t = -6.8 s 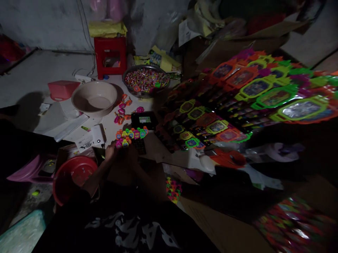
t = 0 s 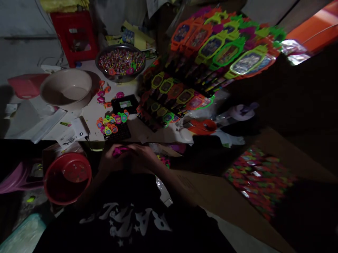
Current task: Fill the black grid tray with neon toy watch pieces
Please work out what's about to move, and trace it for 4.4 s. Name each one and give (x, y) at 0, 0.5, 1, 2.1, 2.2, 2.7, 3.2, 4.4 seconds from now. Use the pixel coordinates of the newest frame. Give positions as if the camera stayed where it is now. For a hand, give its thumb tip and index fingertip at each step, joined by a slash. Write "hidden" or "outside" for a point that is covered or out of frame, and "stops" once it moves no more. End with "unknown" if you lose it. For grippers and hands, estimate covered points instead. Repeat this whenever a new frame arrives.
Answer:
pink toy watch: (123, 150) (121, 146) (119, 143) (119, 148) (120, 151) (118, 154) (129, 128) (119, 125)
pink toy watch: (116, 153) (110, 150) (108, 149) (107, 152) (106, 155) (105, 155) (92, 150) (99, 146)
left hand: (126, 153)/(123, 147) (116, 146)/(117, 143) (117, 146)/(112, 142) (117, 150)/(113, 146) (117, 154)/(113, 148) (114, 157)/(115, 149) (102, 148)/(100, 143) (108, 144)/(106, 140)
right hand: (129, 153)/(124, 150) (130, 151)/(129, 141) (126, 150)/(127, 147) (125, 153)/(123, 154) (123, 157)/(122, 157) (120, 162)/(120, 160) (124, 134)/(124, 133) (119, 131)/(117, 129)

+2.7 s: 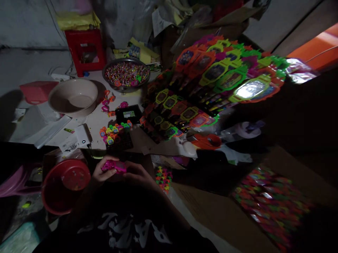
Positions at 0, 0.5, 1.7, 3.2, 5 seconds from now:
pink toy watch: (120, 167) (132, 138) (122, 134) (121, 137) (121, 137)
pink toy watch: (107, 167) (94, 160) (101, 156) (97, 155) (102, 146)
left hand: (116, 170)/(117, 161) (105, 159)/(103, 153) (110, 154)/(108, 149) (99, 154)/(97, 146) (107, 148)/(105, 148)
right hand: (122, 176)/(122, 174) (127, 143)/(127, 142) (121, 140)/(120, 138) (108, 165)/(106, 162) (116, 165)/(116, 160)

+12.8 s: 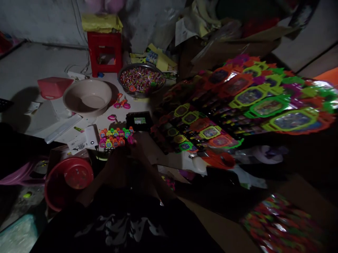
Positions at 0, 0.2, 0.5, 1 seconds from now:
left hand: (120, 160)/(123, 151) (119, 160)/(123, 150) (118, 159)/(121, 151) (125, 147)/(124, 139)

